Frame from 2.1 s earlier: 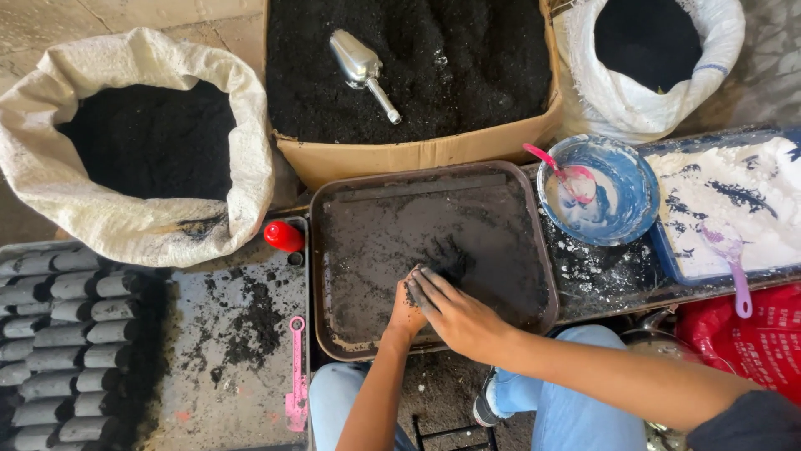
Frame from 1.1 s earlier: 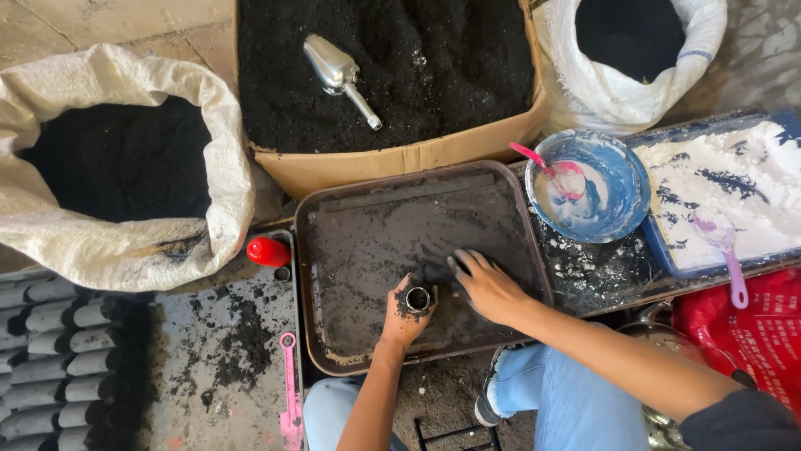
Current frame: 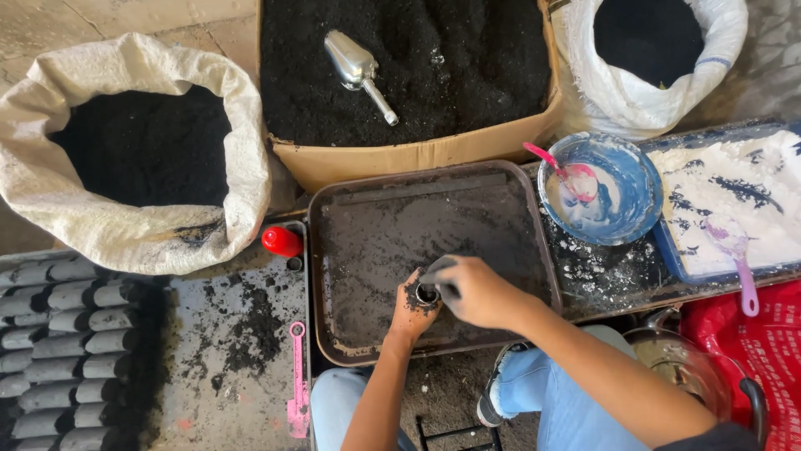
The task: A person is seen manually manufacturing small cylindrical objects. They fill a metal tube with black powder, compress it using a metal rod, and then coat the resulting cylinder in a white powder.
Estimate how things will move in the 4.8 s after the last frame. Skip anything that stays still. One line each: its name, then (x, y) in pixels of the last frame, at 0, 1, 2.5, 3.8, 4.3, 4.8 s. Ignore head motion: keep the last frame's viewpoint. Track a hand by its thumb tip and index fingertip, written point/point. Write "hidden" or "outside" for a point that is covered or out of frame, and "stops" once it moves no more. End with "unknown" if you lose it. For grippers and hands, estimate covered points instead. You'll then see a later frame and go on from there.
long dark rod: (428, 188) (428, 188) (415, 209) (489, 261) (438, 293) (474, 276)
right hand: (437, 298)/(429, 296) (445, 277)/(441, 281) (473, 228)/(459, 198) (452, 250)/(479, 296) (404, 285)/(433, 306) (424, 265)/(458, 304)

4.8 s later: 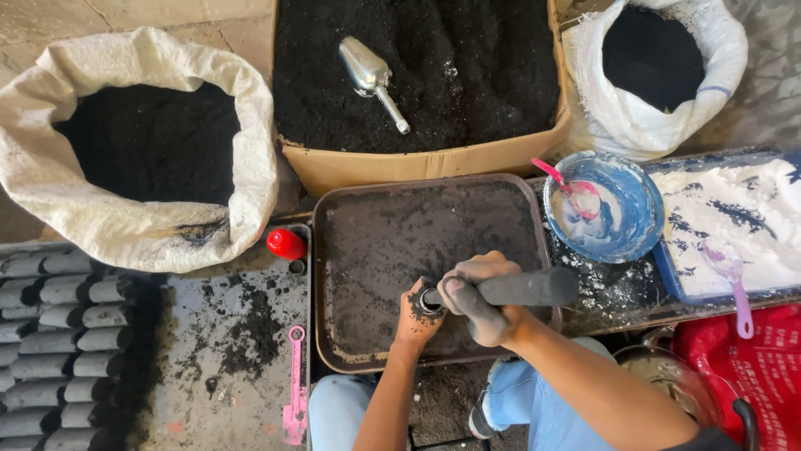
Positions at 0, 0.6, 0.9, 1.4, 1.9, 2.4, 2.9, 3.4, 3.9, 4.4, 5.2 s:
long dark rod: (498, 291) (473, 276) (432, 312) (460, 278) (468, 290) (488, 287) (465, 309) (482, 269) (483, 303) (445, 317) (457, 283)
right hand: (443, 276)/(473, 317) (431, 273)/(449, 310) (399, 297)/(433, 324) (422, 272)/(442, 306) (430, 285)/(446, 316) (445, 273)/(462, 318) (428, 294)/(435, 310) (444, 260)/(460, 299) (442, 285)/(456, 323) (411, 307)/(443, 322) (422, 281)/(456, 310)

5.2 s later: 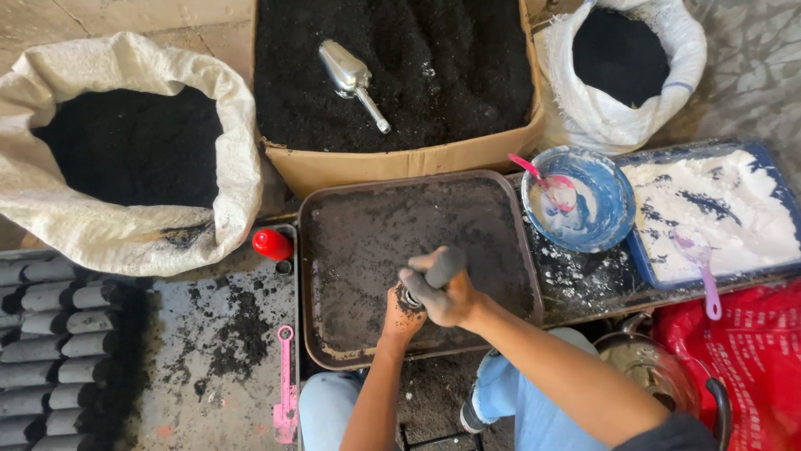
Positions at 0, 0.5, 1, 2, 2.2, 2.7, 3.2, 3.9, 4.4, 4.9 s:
shiny metal tube: (409, 297) (411, 298) (412, 294) (409, 298) (411, 297) (407, 301) (415, 298) (440, 278) stops
long dark rod: (437, 273) (444, 289) (453, 299) (436, 266) (436, 262) (434, 288) (468, 289) (576, 284) (556, 283) (555, 285)
left hand: (427, 292)/(422, 298) (431, 292)/(424, 299) (429, 294)/(421, 297) (421, 294)/(422, 299) (420, 291)/(422, 298) (429, 289)/(430, 297) (401, 308)/(436, 305) (434, 258)/(433, 273) (434, 254)/(417, 281) (435, 266)/(416, 291)
right hand: (402, 271)/(436, 299) (408, 275)/(439, 309) (414, 289)/(440, 312) (404, 264)/(423, 294) (403, 264)/(423, 294) (396, 281)/(431, 310) (437, 293)/(452, 302) (637, 257)/(628, 273) (621, 264)/(605, 281) (615, 268)/(599, 283)

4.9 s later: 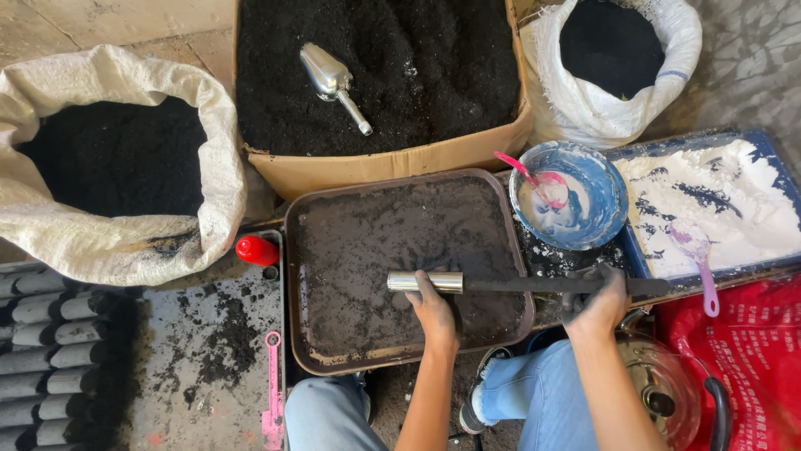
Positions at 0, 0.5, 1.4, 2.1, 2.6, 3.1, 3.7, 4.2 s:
shiny metal tube: (425, 282) (426, 283) (428, 286) (428, 287) (444, 290) (453, 283) (331, 246) (339, 256)
long dark rod: (548, 286) (546, 290) (539, 293) (531, 293) (510, 294) (516, 292) (520, 276) (455, 248)
black cylindrical briquette: hidden hidden (385, 284) (385, 286) (376, 291) (369, 289) stops
left hand: (422, 270)/(407, 295) (424, 271)/(409, 296) (427, 273)/(412, 297) (428, 274)/(414, 298) (439, 280)/(424, 303) (452, 266)/(437, 291) (340, 236)/(325, 245) (364, 299)/(358, 271)
right hand: (609, 267)/(593, 282) (600, 272)/(586, 287) (589, 276)/(570, 286) (580, 277)/(567, 285) (562, 276)/(553, 285) (574, 278)/(571, 288) (579, 266)/(561, 269) (508, 258)/(491, 257)

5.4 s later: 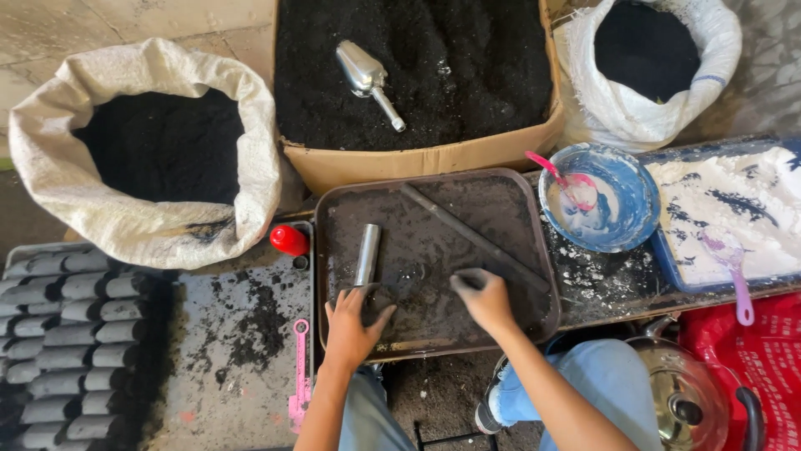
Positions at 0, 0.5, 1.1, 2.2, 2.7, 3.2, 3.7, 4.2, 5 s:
black cylindrical briquette: (374, 302) (299, 301) (85, 405) (52, 403) (75, 362) (71, 377) (79, 359) (68, 370) (46, 364)
left hand: (394, 310)/(377, 288) (323, 310)/(300, 294) (110, 417)/(78, 394) (80, 396)/(46, 400) (97, 356)/(68, 365) (106, 377)/(50, 377) (101, 359)/(63, 366) (89, 373)/(63, 369) (53, 358)/(53, 360)
right hand: (448, 281)/(454, 275) (421, 278)/(421, 272) (425, 277)/(427, 271) (429, 274)/(430, 269) (427, 273)/(429, 268) (426, 275)/(428, 270) (421, 278)/(427, 274) stops

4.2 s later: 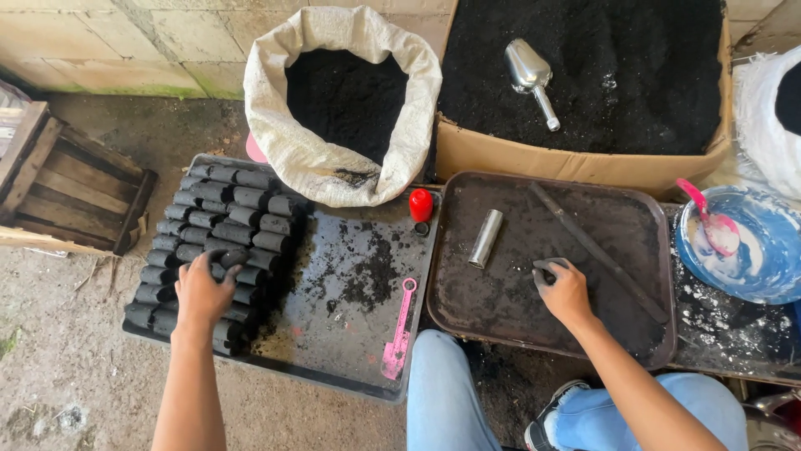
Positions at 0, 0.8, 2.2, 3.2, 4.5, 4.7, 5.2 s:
shiny metal tube: (486, 238) (486, 238) (486, 238) (486, 238) (466, 225) (464, 210) (479, 204)
long dark rod: (598, 253) (598, 253) (598, 253) (598, 253) (567, 216) (567, 199) (569, 198)
black cylindrical briquette: (227, 259) (213, 249) (218, 245) hidden hidden hidden hidden
left hand: (240, 267)/(220, 258) (221, 245)/(214, 248) (192, 233)/(182, 244) (552, 289)/(547, 260) (465, 246)/(457, 218) (455, 225)/(460, 201) (475, 231)/(475, 202)
right hand: (532, 273)/(540, 273) (531, 271)/(540, 270) (533, 270)/(541, 268) (544, 311)/(550, 272) (601, 240)/(597, 226) (594, 224)/(588, 204) outside

